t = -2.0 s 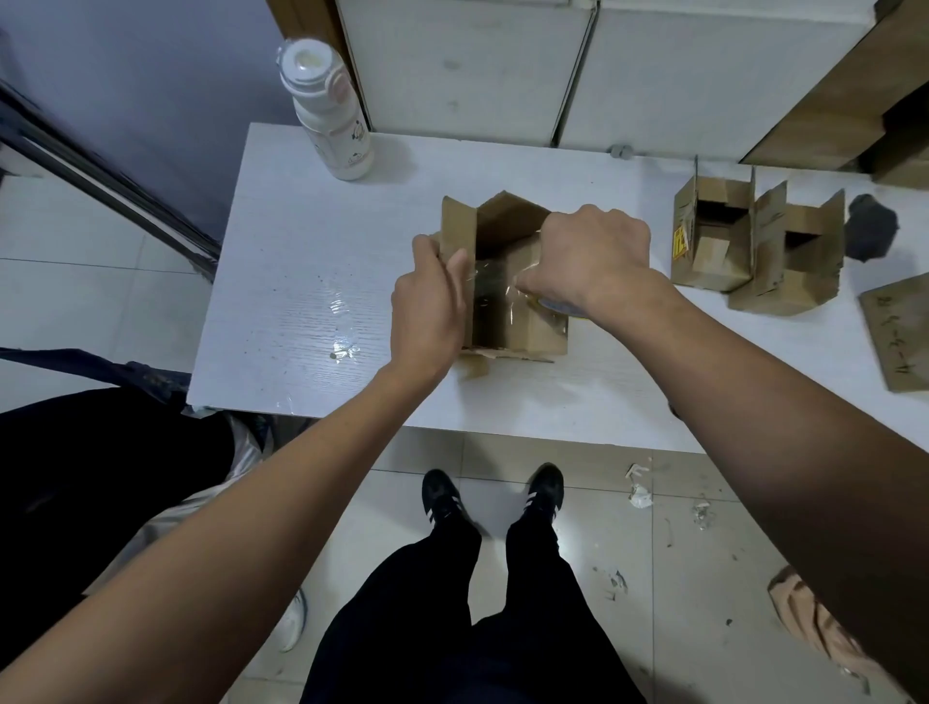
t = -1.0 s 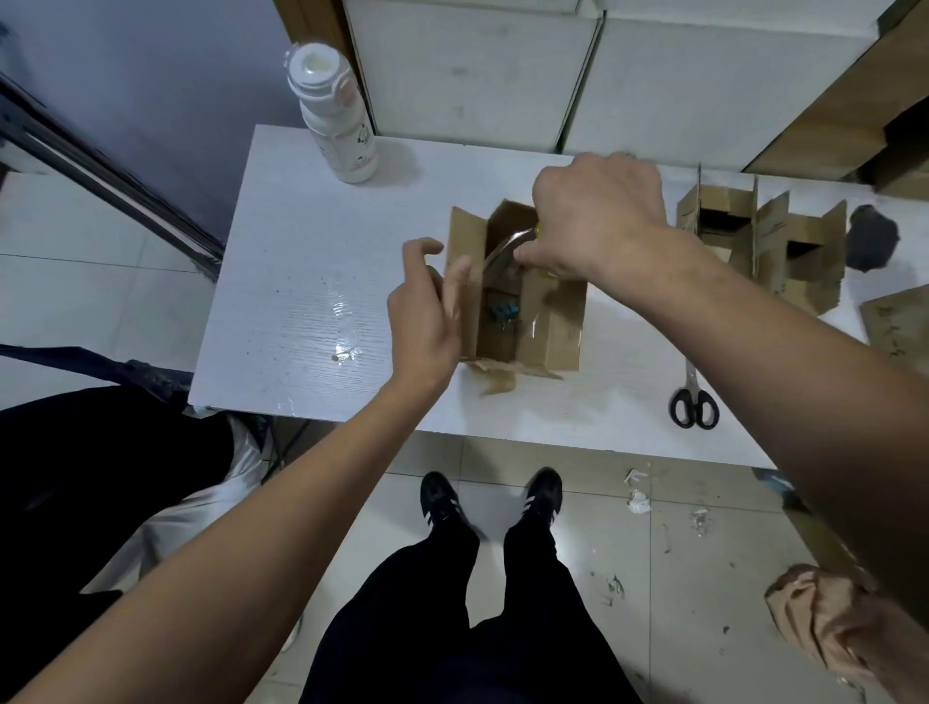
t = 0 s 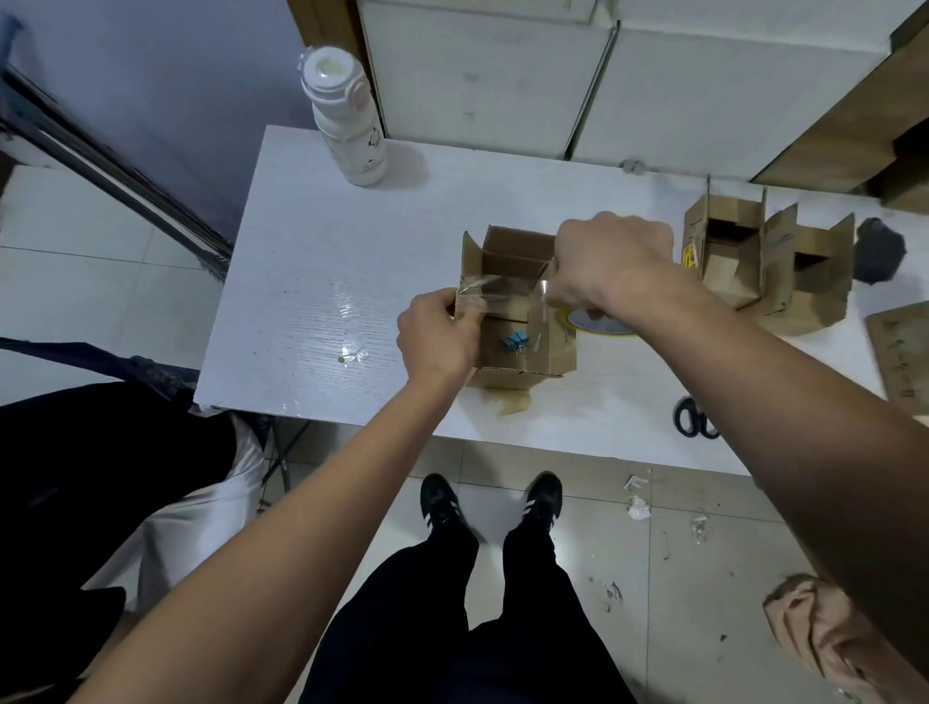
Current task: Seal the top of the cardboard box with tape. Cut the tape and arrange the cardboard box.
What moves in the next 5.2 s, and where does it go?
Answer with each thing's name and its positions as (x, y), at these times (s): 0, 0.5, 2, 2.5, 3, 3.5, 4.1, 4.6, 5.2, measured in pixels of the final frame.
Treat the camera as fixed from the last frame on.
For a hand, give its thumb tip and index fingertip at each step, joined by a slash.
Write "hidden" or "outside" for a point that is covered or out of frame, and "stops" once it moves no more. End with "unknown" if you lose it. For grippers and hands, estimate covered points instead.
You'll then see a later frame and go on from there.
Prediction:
small brown cardboard box: (512, 309) (529, 323) (498, 308) (487, 286) (509, 315) (509, 309) (506, 309) (506, 309) (494, 301)
yellow tape roll: (598, 314) (626, 280) (548, 313) (591, 316) (628, 390) stops
black-handled scissors: (694, 409) (694, 409) (694, 409) (694, 409) (694, 409) (694, 409) (732, 421) (734, 412) (528, 379)
left hand: (473, 288)/(473, 316) (512, 305)/(502, 304) (457, 292)/(457, 302) (439, 279)/(442, 295) (459, 290)/(459, 300) (463, 273)/(449, 296) (463, 276)/(451, 302) (463, 277)/(453, 304) (455, 279)/(447, 304)
right hand: (562, 284)/(573, 277) (534, 285)/(535, 279) (511, 278)/(547, 296) (552, 299)/(576, 288) (536, 341)/(590, 360) (679, 386)/(702, 384) (681, 434)/(717, 434) (613, 392)/(620, 388) (484, 360)/(480, 380)

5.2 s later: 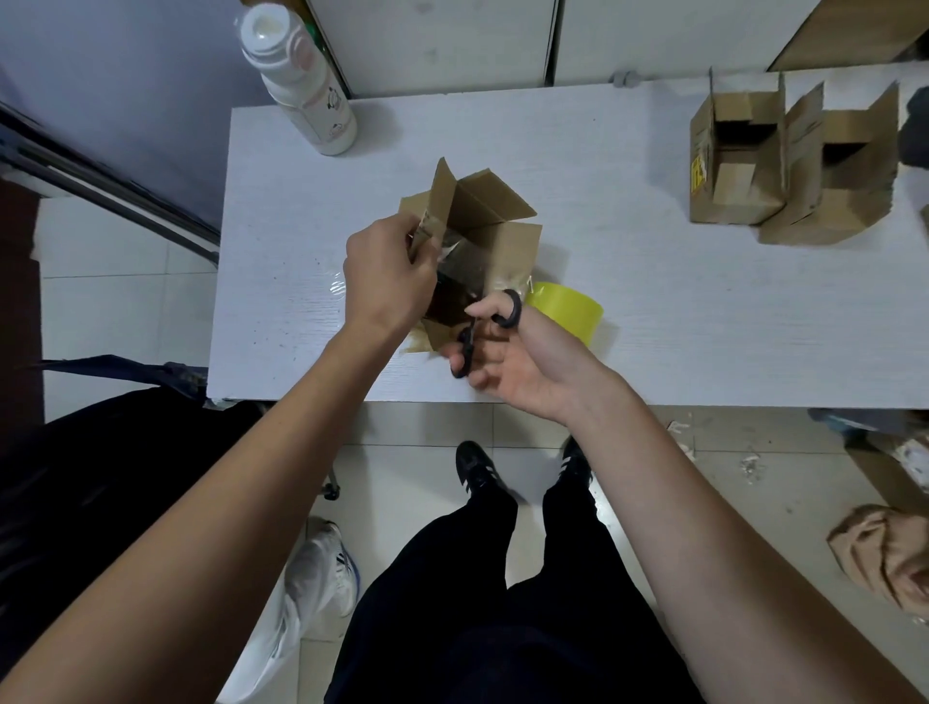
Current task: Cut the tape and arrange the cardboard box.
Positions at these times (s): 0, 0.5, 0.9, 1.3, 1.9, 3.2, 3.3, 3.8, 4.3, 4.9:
small brown cardboard box: (470, 253) (467, 259) (455, 254) (480, 261) (468, 261) (476, 265) (474, 264) (472, 254) (468, 254) (421, 239)
yellow tape roll: (565, 312) (565, 312) (565, 312) (565, 312) (565, 312) (538, 335) (543, 335) (548, 316) (536, 318) (611, 338)
black-handled scissors: (482, 325) (491, 327) (504, 336) (600, 372) (749, 293) (659, 285) stops
left hand: (427, 235)/(420, 263) (426, 238)/(418, 269) (404, 234)/(405, 256) (412, 244)/(407, 267) (389, 253)/(400, 248) (432, 260)/(403, 241) (430, 262)/(401, 240) (422, 253)/(395, 231) (419, 254)/(388, 237) (402, 238)/(355, 220)
right hand: (463, 316)/(462, 338) (470, 337)/(482, 343) (487, 355)/(463, 356) (585, 404)/(579, 385) (724, 313)/(691, 267) (530, 315)/(523, 296) (532, 311)/(527, 300) (536, 287)/(527, 282) (552, 300)/(518, 274) (641, 291)/(625, 299)

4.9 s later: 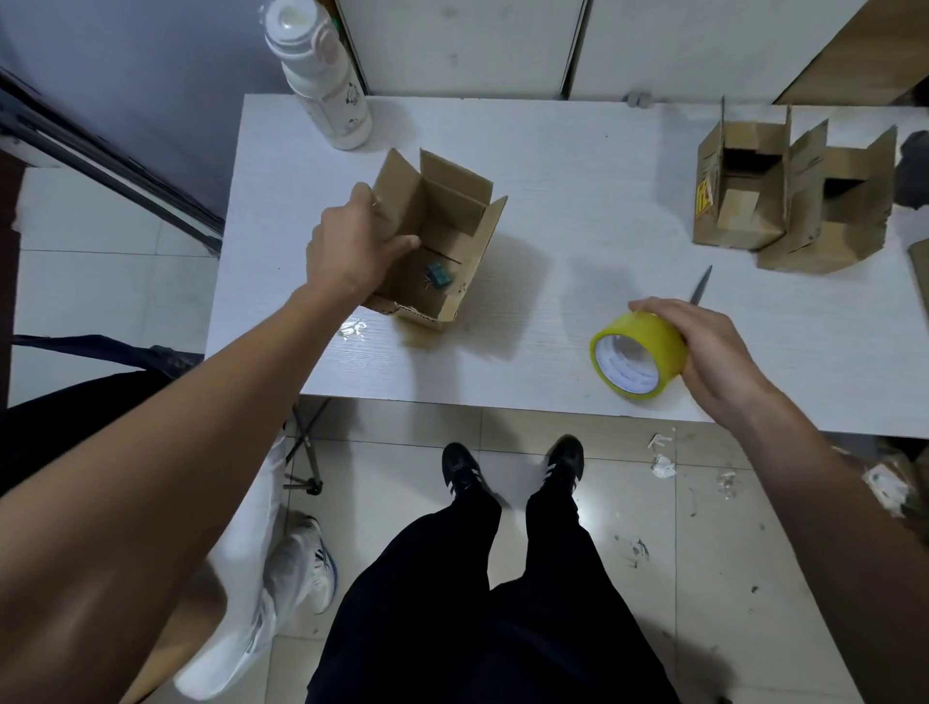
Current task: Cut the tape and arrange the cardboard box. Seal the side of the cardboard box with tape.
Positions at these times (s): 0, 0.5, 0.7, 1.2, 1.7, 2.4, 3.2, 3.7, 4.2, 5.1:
small brown cardboard box: (433, 241) (435, 243) (446, 250) (454, 264) (459, 265) (449, 269) (446, 255) (454, 263) (479, 283) (457, 263)
yellow tape roll: (637, 354) (653, 334) (636, 332) (620, 322) (582, 342) (582, 342) (582, 342) (582, 342) (638, 353) hidden
left hand: (414, 238)/(368, 217) (425, 231)/(360, 179) (464, 314)/(386, 186) (429, 291)/(426, 242) (428, 293)/(431, 251) (451, 303)/(432, 239) (473, 302)/(437, 237) (436, 261)/(425, 212) (445, 271)/(452, 261) (578, 247)/(582, 254)
right hand: (646, 308)/(630, 314) (689, 248)/(658, 295) (636, 293)/(652, 286) (653, 285)/(669, 271) (680, 278)/(722, 258) (521, 263)/(522, 240) (466, 256)/(483, 207) (534, 269)/(539, 224) (657, 337)/(659, 334) (636, 334)/(627, 227)

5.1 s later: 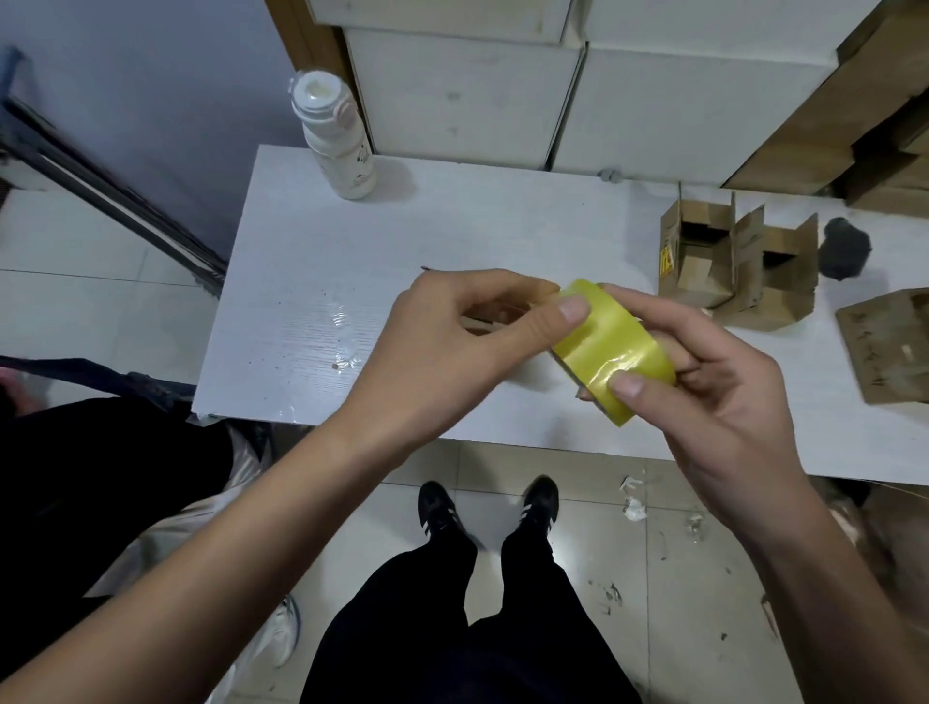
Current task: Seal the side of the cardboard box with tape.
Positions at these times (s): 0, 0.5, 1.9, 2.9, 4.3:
small brown cardboard box: (486, 312) (486, 312) (467, 320) (446, 318) (455, 330)
yellow tape roll: hidden (507, 404) (514, 390) (450, 338) (373, 285)
left hand: (571, 303)/(572, 308) (515, 350)/(508, 356) (494, 300)/(491, 306) (444, 301)/(448, 293) (363, 296)/(365, 284)
right hand: (616, 374)/(609, 289) (543, 416)/(540, 341) (532, 340)/(508, 356) (488, 310)/(511, 334) (435, 275)/(465, 284)

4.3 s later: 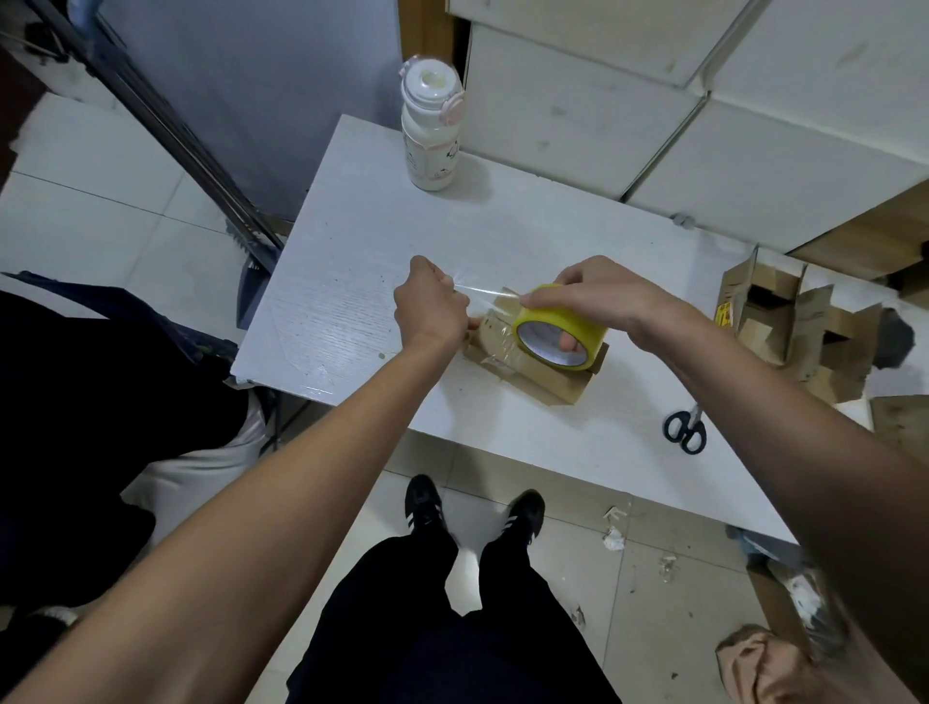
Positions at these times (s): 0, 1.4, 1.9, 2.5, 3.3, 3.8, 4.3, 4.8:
small brown cardboard box: (531, 356) (531, 356) (543, 364) (634, 249) hidden hidden hidden hidden
yellow tape roll: (559, 331) (568, 367) (569, 370) (797, 272) hidden hidden hidden hidden
left hand: (436, 296)/(443, 286) (476, 313)/(457, 312) (506, 387)/(542, 301) (542, 290)/(593, 136) unknown
right hand: (525, 295)/(550, 309) (562, 338)/(558, 338) (556, 327)/(558, 333) (690, 237)/(784, 283) unknown

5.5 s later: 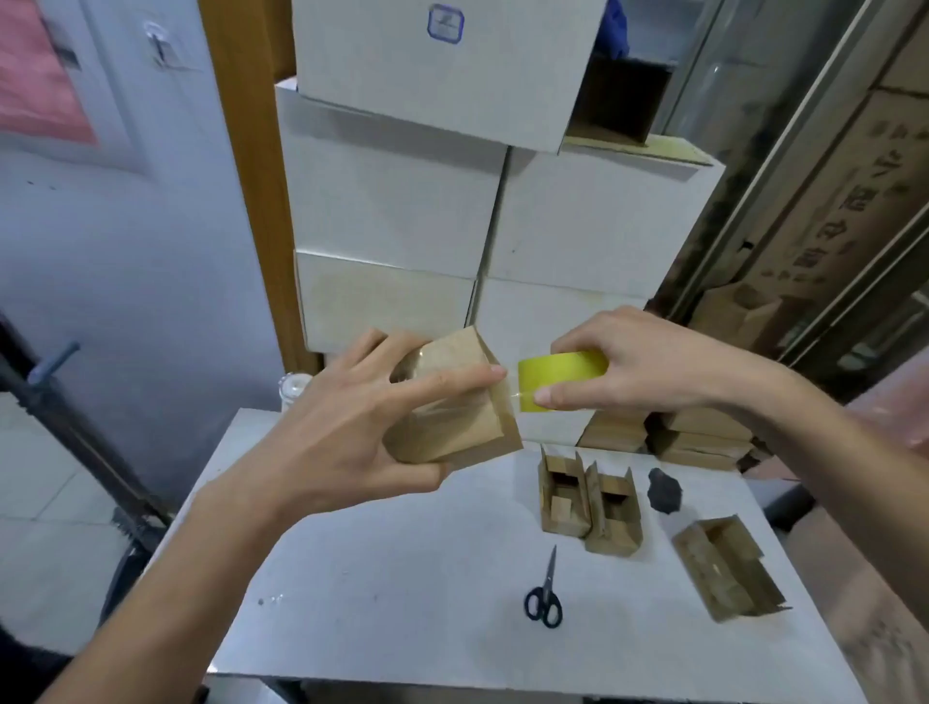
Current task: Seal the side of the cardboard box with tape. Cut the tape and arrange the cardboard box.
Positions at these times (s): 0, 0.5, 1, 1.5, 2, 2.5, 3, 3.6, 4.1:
small brown cardboard box: (447, 404) (410, 507) (414, 537) stops
yellow tape roll: (565, 380) (489, 495) (491, 531) (494, 540) stops
black-handled scissors: (546, 594) (546, 594) (546, 594) (546, 594) (545, 587) (555, 614) (495, 633) (470, 574) (485, 597)
left hand: (444, 463)/(493, 359) (413, 544)/(445, 491) (428, 574)/(455, 524) (430, 575)/(458, 525) (428, 576)/(460, 523) (426, 576)/(460, 524) (425, 580)/(460, 518) (422, 582)/(436, 506) (430, 573)/(458, 517)
right hand: (528, 394)/(588, 392) (476, 494)/(494, 497) (479, 531)/(490, 533) (478, 542)/(499, 548) (543, 613)/(564, 608) (542, 634)/(564, 633) (471, 662)/(480, 647) (459, 583)/(467, 584) (473, 625)/(473, 571)

